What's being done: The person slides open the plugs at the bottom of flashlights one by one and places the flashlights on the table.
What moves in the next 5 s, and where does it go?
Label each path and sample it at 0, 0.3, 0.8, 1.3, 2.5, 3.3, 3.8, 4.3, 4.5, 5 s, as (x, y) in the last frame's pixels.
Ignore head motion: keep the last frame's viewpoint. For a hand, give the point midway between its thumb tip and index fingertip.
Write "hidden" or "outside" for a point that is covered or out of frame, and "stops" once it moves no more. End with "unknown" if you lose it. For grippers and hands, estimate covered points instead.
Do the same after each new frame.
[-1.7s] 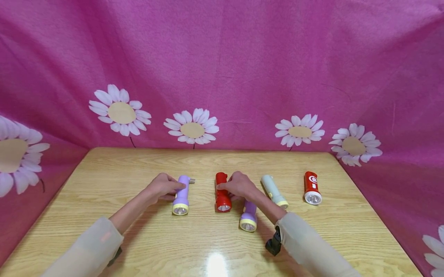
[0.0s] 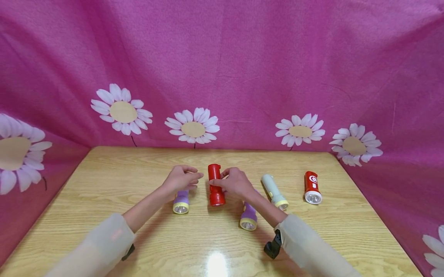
left hand: (204, 172) (211, 172) (213, 172) (214, 171) (214, 167) (209, 162) stops

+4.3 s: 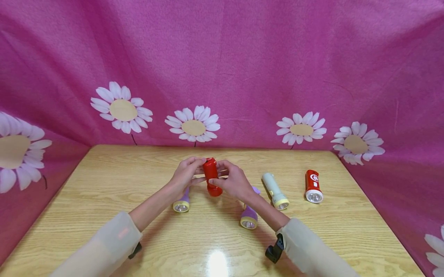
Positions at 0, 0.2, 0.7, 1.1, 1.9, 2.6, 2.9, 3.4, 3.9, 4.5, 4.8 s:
left hand: (210, 160) (210, 160) (210, 162) (209, 162) (209, 162) (209, 158) (213, 166) (214, 166) (215, 167) stops

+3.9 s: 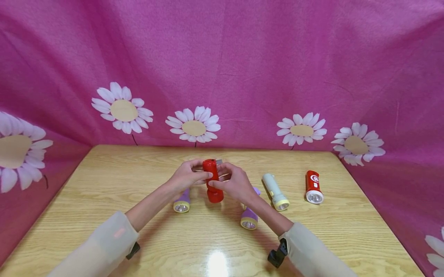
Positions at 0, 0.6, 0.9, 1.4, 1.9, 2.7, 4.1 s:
left hand: (215, 168) (216, 169) (216, 171) (215, 173) (216, 175) (213, 177) (214, 179)

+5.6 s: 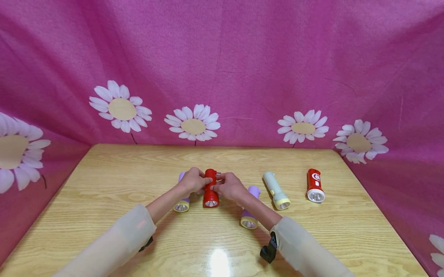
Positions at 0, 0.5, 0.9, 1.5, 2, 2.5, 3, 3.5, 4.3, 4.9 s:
right hand: (215, 181) (216, 181) (216, 181) (216, 181) (216, 181) (218, 177) (223, 173) (233, 171) (248, 177) (257, 185)

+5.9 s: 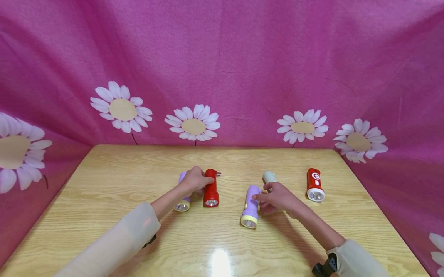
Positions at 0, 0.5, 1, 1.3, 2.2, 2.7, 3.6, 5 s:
purple flashlight with yellow rim: (251, 206) (251, 206) (251, 206) (252, 206) (253, 205) (251, 203) (251, 190) (244, 178)
left hand: (214, 179) (213, 179) (213, 179) (213, 179) (213, 179) (212, 177) (215, 164) (238, 163)
right hand: (259, 191) (255, 196) (253, 197) (253, 197) (252, 197) (251, 195) (251, 182) (245, 170)

